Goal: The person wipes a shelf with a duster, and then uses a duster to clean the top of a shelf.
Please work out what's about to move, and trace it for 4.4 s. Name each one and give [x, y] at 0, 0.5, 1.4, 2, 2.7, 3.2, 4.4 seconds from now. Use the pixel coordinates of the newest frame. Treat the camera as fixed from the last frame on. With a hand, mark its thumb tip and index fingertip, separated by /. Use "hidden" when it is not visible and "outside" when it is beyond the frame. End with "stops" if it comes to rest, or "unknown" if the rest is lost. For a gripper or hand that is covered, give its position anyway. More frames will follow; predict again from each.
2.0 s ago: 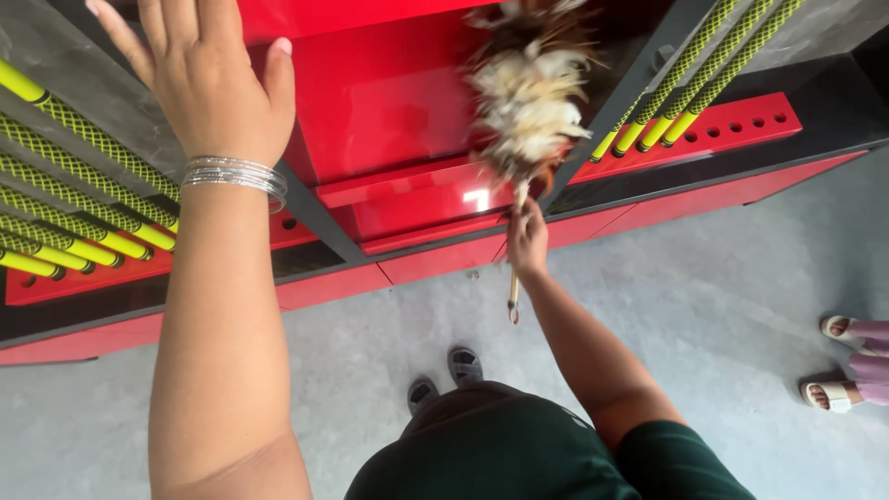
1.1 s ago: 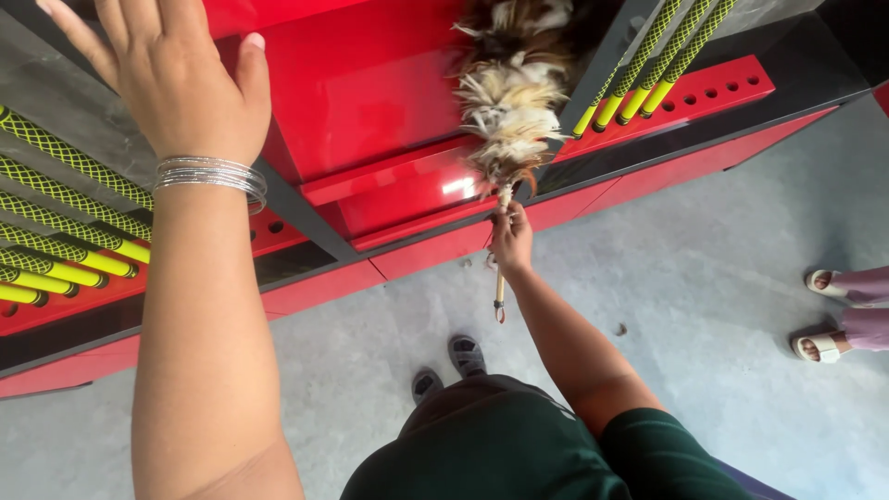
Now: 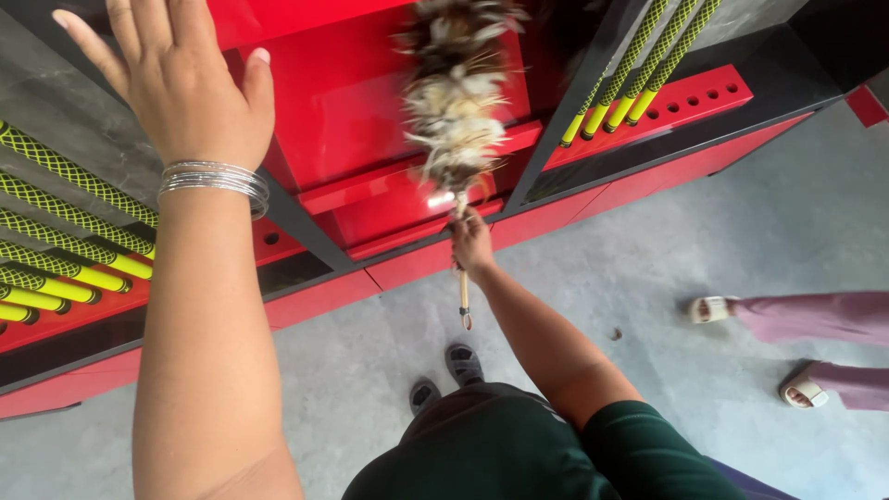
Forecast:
feather duster: [457, 122] [444, 136] [521, 134] [405, 195] [387, 219] [443, 274] [495, 173]
left hand: [244, 78]/outside [242, 76]/outside [233, 76]/[204, 36] [233, 71]/[207, 40] [222, 88]/[195, 65] [239, 116]/[221, 114] unknown
right hand: [457, 221]/[452, 216] [473, 232]/[468, 222] [520, 237]/[512, 236] [466, 295]/[459, 293] [469, 301]/[469, 296] [514, 331]/[513, 327] [497, 257]/[505, 231]

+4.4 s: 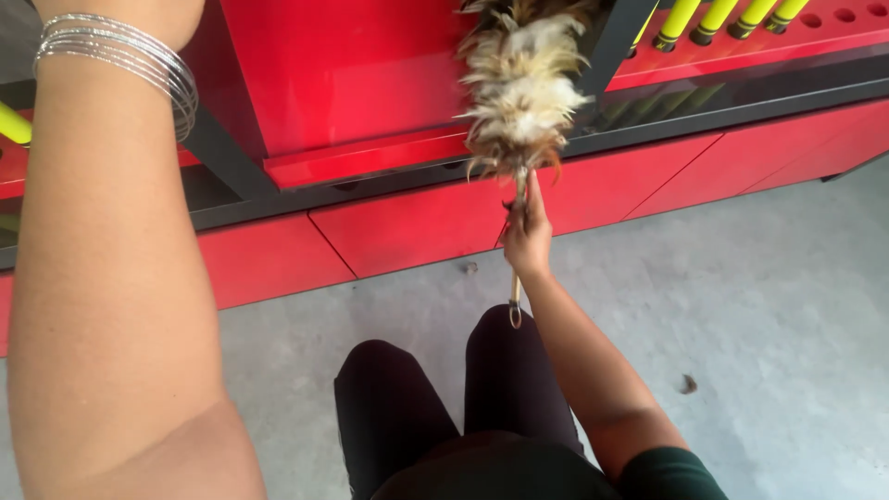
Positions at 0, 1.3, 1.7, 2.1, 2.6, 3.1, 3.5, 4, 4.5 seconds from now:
feather duster: [522, 86] [479, 65] [331, 98] [318, 129] [444, 106] [438, 130] [442, 126] [512, 98] [379, 101]
right hand: [517, 209]/[531, 174] [480, 180]/[490, 145] [387, 209]/[383, 181] [381, 245]/[373, 212] [473, 239]/[477, 205] [474, 254]/[477, 220] [480, 250]/[483, 218] [504, 220]/[516, 185] [398, 228]/[402, 188]

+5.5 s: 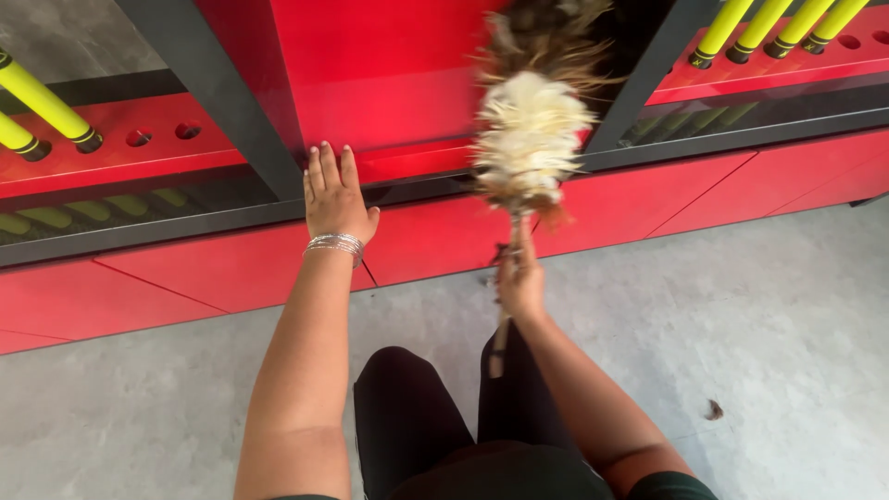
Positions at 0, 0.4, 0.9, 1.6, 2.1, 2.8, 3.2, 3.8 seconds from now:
feather duster: [532, 128] [369, 170] [548, 87] [362, 145] [504, 141] [543, 81] [426, 96] [488, 93]
right hand: [505, 257]/[525, 217] [427, 307]/[420, 263] [533, 217]/[554, 179] [431, 262]/[431, 228] [486, 258]/[503, 228] [523, 203]/[539, 169] [429, 213]/[445, 172] [478, 212]/[496, 178]

